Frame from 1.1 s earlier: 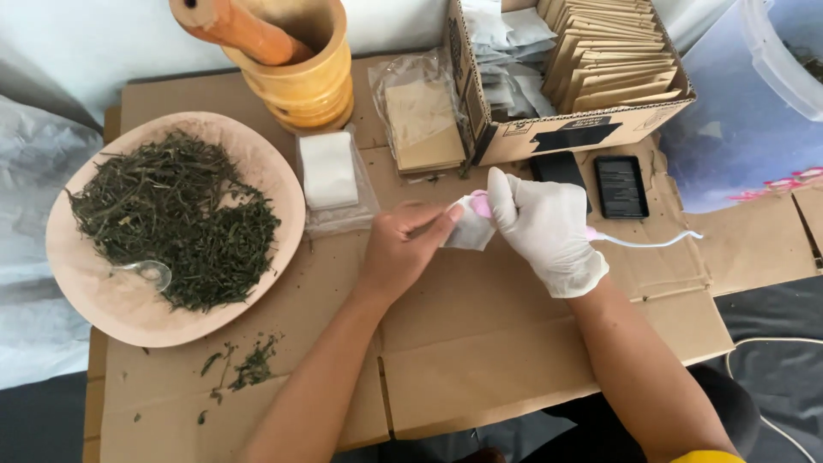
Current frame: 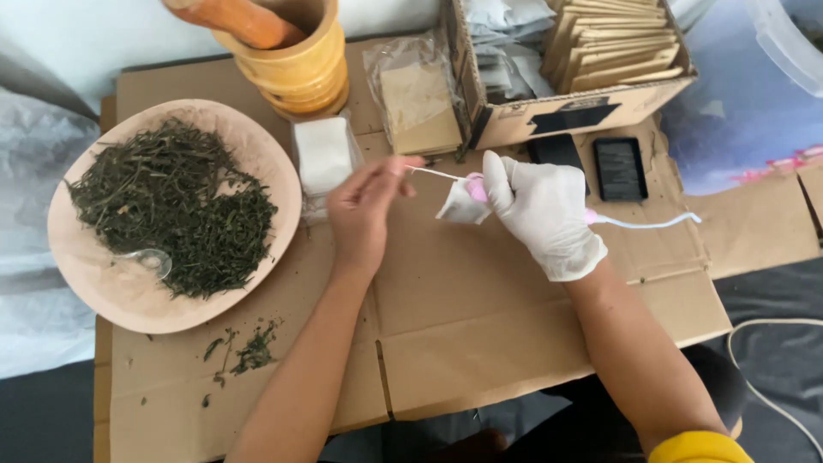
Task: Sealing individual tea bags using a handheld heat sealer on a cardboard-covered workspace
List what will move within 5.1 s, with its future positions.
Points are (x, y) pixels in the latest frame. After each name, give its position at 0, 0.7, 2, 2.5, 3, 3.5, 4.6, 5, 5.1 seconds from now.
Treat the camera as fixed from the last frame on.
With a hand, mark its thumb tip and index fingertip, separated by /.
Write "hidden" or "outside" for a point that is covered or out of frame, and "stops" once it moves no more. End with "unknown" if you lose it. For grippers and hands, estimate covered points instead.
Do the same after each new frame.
white filled tea bag: (462, 206) (459, 206) (466, 231) (473, 231) (470, 240) (474, 235) (472, 230) stops
left hand: (398, 164)/(409, 159) (469, 210)/(463, 200) (465, 221)/(471, 214) (477, 214)/(467, 236) (473, 217)/(468, 238) (477, 220)/(468, 245) (476, 214)/(469, 237) stops
right hand: (484, 167)/(497, 191) (481, 170)/(498, 199) (470, 178)/(484, 208) (484, 162)/(499, 199) (477, 177)/(489, 204) (491, 164)/(501, 194) (492, 160)/(505, 193) (482, 166)/(487, 187) (489, 158)/(493, 184)

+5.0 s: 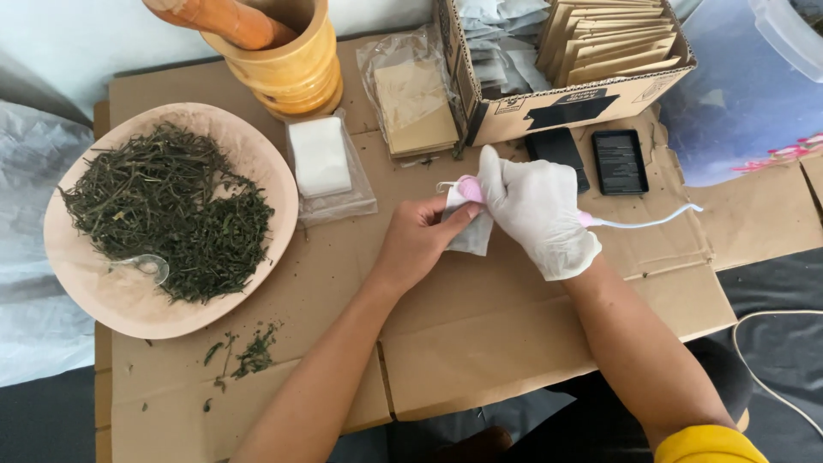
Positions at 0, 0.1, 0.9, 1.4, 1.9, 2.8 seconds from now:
pink handheld heat sealer: (516, 202) (518, 199) (521, 196) (529, 189) (517, 198) (516, 197)
left hand: (474, 207)/(469, 230) (476, 207)/(471, 231) (479, 204)/(481, 201) (481, 210)/(480, 224) (476, 205)/(475, 207) (475, 209)/(472, 231)
right hand: (481, 160)/(487, 181) (488, 152)/(493, 178) (493, 151)/(493, 165) (504, 138)/(502, 165) (471, 159)/(478, 181) (486, 155)/(492, 178)

